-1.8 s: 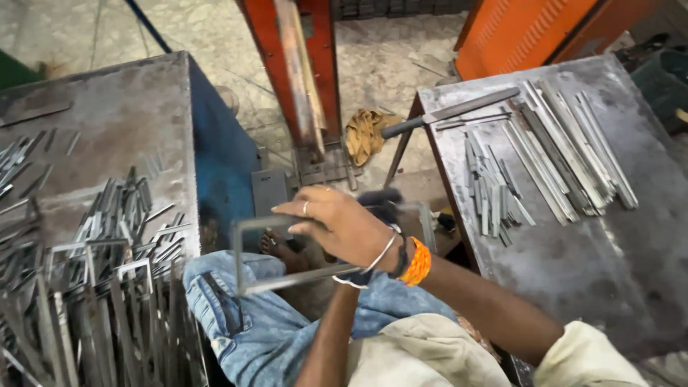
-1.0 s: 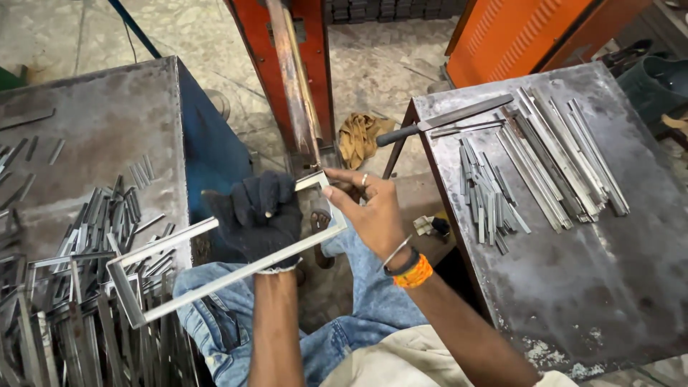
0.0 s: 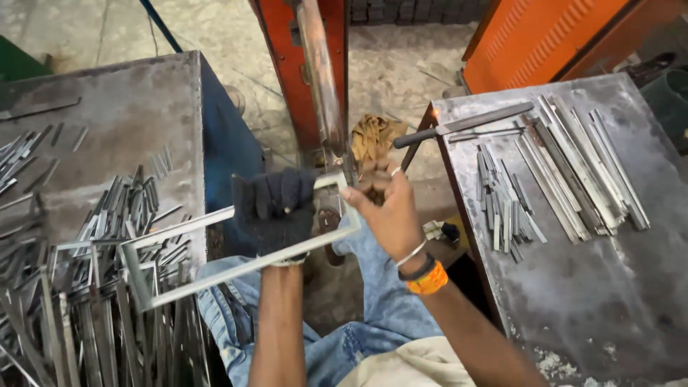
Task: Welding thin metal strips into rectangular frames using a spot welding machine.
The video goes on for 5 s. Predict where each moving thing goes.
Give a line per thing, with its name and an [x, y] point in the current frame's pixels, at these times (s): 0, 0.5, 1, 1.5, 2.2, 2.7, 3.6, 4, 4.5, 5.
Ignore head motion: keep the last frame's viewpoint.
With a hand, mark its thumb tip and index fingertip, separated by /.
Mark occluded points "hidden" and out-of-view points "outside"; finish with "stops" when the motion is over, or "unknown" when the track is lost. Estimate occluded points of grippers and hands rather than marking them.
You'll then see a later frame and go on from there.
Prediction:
rectangular metal frame: [241, 241] [81, 284] [3, 375] hidden hidden hidden hidden hidden hidden hidden
long metal strip: hidden hidden hidden hidden [524, 177] [446, 200] [387, 222] [355, 236] [272, 252] [265, 242]
short metal strip: hidden hidden hidden hidden hidden hidden [521, 226] [506, 212] [371, 222] [365, 208]
left hand: [231, 176]/[259, 213] [75, 294]/[58, 302] [100, 295]/[92, 297] [365, 213]/[362, 204] [406, 231]/[401, 220] [443, 220]/[439, 207] [396, 221]/[397, 209] [374, 223]/[372, 210] [324, 223]/[328, 208] [317, 216]/[320, 202]
right hand: [345, 191]/[362, 171] [325, 261]/[327, 257] [334, 261]/[334, 257] [474, 201]/[477, 198] [532, 201]/[536, 202] [504, 221]/[499, 224] [521, 229]/[524, 230] [497, 217]/[515, 207] [377, 237]/[372, 202] [364, 221]/[367, 186]

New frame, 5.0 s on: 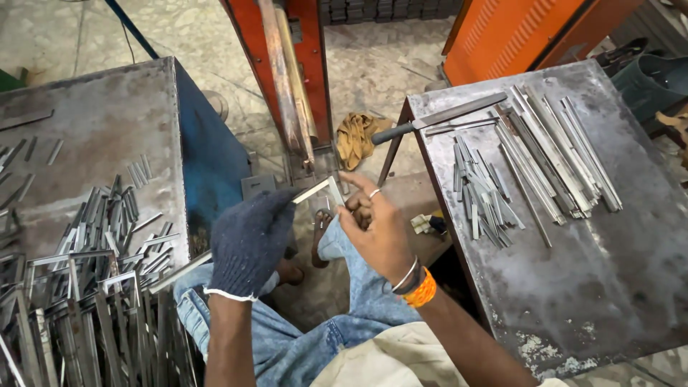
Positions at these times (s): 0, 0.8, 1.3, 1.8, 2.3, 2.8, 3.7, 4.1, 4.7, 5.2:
long metal strip: [239, 236] [217, 223] [210, 209] [218, 210] [313, 232] [502, 225] [499, 183] [427, 202] [410, 164] [409, 161]
short metal strip: [339, 198] [322, 192] [319, 181] [327, 184] [397, 215] hidden hidden hidden [510, 186] [511, 182]
short metal strip: hidden hidden hidden hidden hidden hidden hidden [349, 199] [309, 183] [307, 183]
left hand: [290, 208]/[293, 194] [275, 198]/[277, 183] [273, 185]/[273, 171] [277, 191]/[280, 177] [306, 236]/[307, 227] [337, 231]/[330, 225] [392, 237]/[387, 226] [373, 218]/[362, 191] [309, 184]/[292, 163] [310, 181]/[301, 169]
right hand: [338, 212]/[340, 176] [325, 206]/[318, 169] [318, 189]/[313, 158] [326, 191]/[332, 145] [382, 224]/[389, 180] [472, 213]/[476, 204] [473, 180]/[481, 182] [404, 197]/[409, 190] [361, 173]/[365, 161] [362, 172]/[362, 157]

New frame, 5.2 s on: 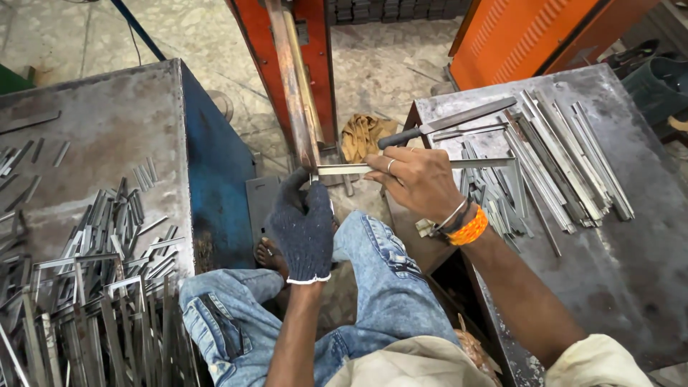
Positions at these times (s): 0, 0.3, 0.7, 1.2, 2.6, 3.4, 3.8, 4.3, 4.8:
long metal strip: [416, 166] [420, 167] [417, 177] [330, 230] [369, 254] [282, 269] [288, 284] [295, 285] [293, 289]
short metal strip: [520, 188] [523, 189] hidden hidden hidden [273, 171] [277, 172] [288, 173] [287, 178]
short metal strip: [314, 188] [316, 190] [318, 200] hidden hidden [339, 347] [356, 374] [359, 379] outside
long metal strip: [535, 206] [535, 206] [535, 206] [535, 206] [535, 206] [451, 209] [358, 266] [357, 269] [356, 276]
left hand: [316, 186]/[307, 174] [316, 187]/[305, 171] [331, 203]/[316, 193] [338, 236]/[349, 225] [366, 248]/[368, 240] [284, 259]/[266, 226] [289, 271]/[267, 235] [297, 275]/[288, 245] [294, 279]/[279, 245]
right hand: [369, 177]/[368, 162] [372, 177]/[373, 164] [375, 182]/[378, 172] [375, 231]/[365, 240] [474, 200]/[477, 198] [443, 195]/[454, 172] [342, 246]/[342, 207] [337, 240]/[337, 202] [335, 243]/[336, 205]

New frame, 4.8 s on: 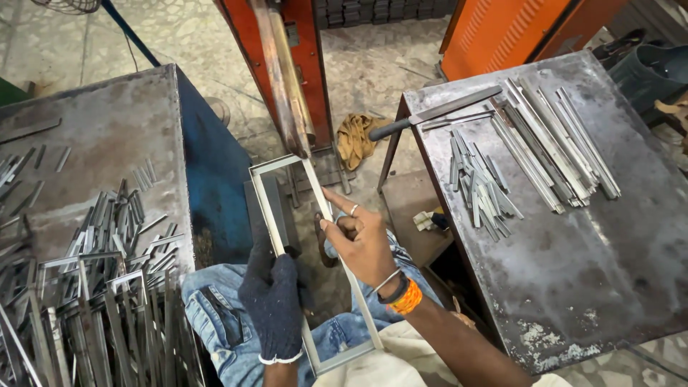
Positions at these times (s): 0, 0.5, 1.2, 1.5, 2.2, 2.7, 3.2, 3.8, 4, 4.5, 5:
long metal strip: [284, 269] [296, 263] [345, 252] [409, 182] [416, 197] [417, 196] [407, 201] [259, 230] [239, 223] [225, 220] [212, 211]
short metal strip: [275, 163] [278, 162] [281, 175] [313, 187] [318, 186] [318, 188] [315, 192] [175, 286] [146, 277] [139, 279] [123, 271]
short metal strip: [346, 358] [369, 346] [445, 293] [491, 130] [494, 153] [495, 155] [434, 182] [367, 211] [346, 220] [332, 205] [324, 197]
long metal strip: [343, 254] [351, 242] [384, 209] [396, 135] [400, 144] [402, 145] [393, 150] [278, 281] [253, 274] [244, 268] [232, 258]
left hand: [285, 258]/[269, 228] [295, 257]/[277, 226] [348, 254]/[328, 236] [332, 217]/[311, 211] [316, 179]/[307, 164] [314, 178]/[306, 159] [307, 180]/[289, 157] [319, 207]/[325, 204] [284, 197]/[298, 196] [212, 194]/[246, 225] [201, 181]/[234, 213]
right hand: [323, 224]/[323, 188] [330, 217]/[328, 184] [352, 203]/[347, 174] [365, 155]/[353, 139] [361, 164]/[341, 148] [367, 163]/[341, 147] [352, 167]/[339, 152] [332, 191]/[334, 169] [345, 215]/[347, 179] [329, 201]/[325, 175] [320, 188]/[320, 167]

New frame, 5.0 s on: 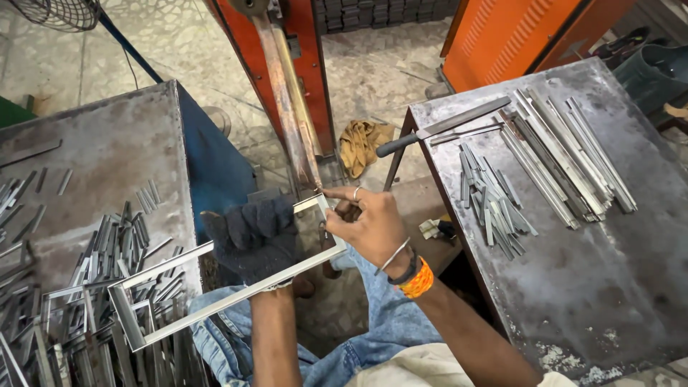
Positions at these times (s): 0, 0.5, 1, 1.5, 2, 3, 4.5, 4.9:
long metal strip: [217, 244] [214, 240] [213, 242] [211, 236] [217, 230] outside hidden hidden
short metal strip: [126, 317] [124, 313] [128, 317] [130, 308] [133, 301] hidden hidden hidden
short metal strip: [333, 223] [330, 218] [327, 215] [325, 211] [328, 207] hidden hidden hidden
long metal strip: [241, 297] [238, 292] [240, 291] [240, 285] [243, 279] hidden hidden hidden
left hand: [204, 213]/[240, 245] [204, 210]/[242, 239] [201, 209]/[239, 239] [205, 201]/[240, 233] [208, 203]/[241, 229] outside [434, 235]/[431, 227] [439, 242]/[435, 235]
right hand: [329, 213]/[327, 190] [315, 210]/[326, 190] [315, 206]/[321, 187] [317, 201]/[321, 181] [315, 202]/[333, 167] [316, 271]/[322, 265] [501, 192]/[513, 185] [507, 192]/[514, 181]

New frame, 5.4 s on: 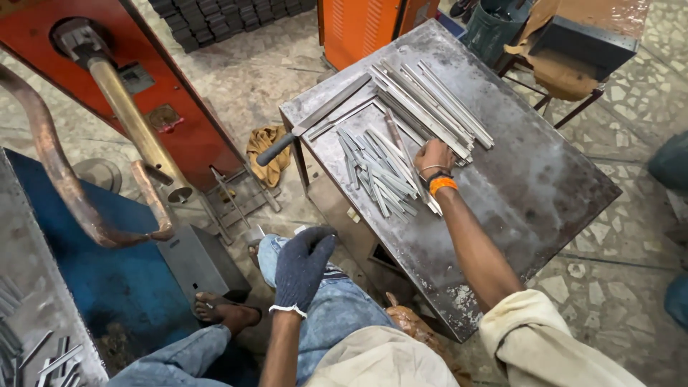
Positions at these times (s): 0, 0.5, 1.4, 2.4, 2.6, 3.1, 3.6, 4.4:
long rusty metal strip: [403, 151] [404, 150] [292, 227] [263, 261] [257, 257] [204, 287] [154, 322] [80, 331]
short metal strip: hidden hidden hidden [381, 161] [368, 156] [284, 223] [246, 247] [196, 243]
left hand: [330, 241]/[330, 233] [330, 242]/[330, 235] [295, 214]/[298, 201] [280, 230]/[282, 220] [276, 229]/[276, 220] [241, 249]/[240, 237] [195, 280]/[194, 264] [139, 280]/[140, 266]
right hand: [420, 155]/[420, 152] [414, 159]/[421, 156] [348, 232]/[345, 228] [375, 155]/[382, 156] [360, 158]/[372, 149] [284, 235]/[279, 210] [244, 257]/[238, 231] [193, 254]/[185, 228]

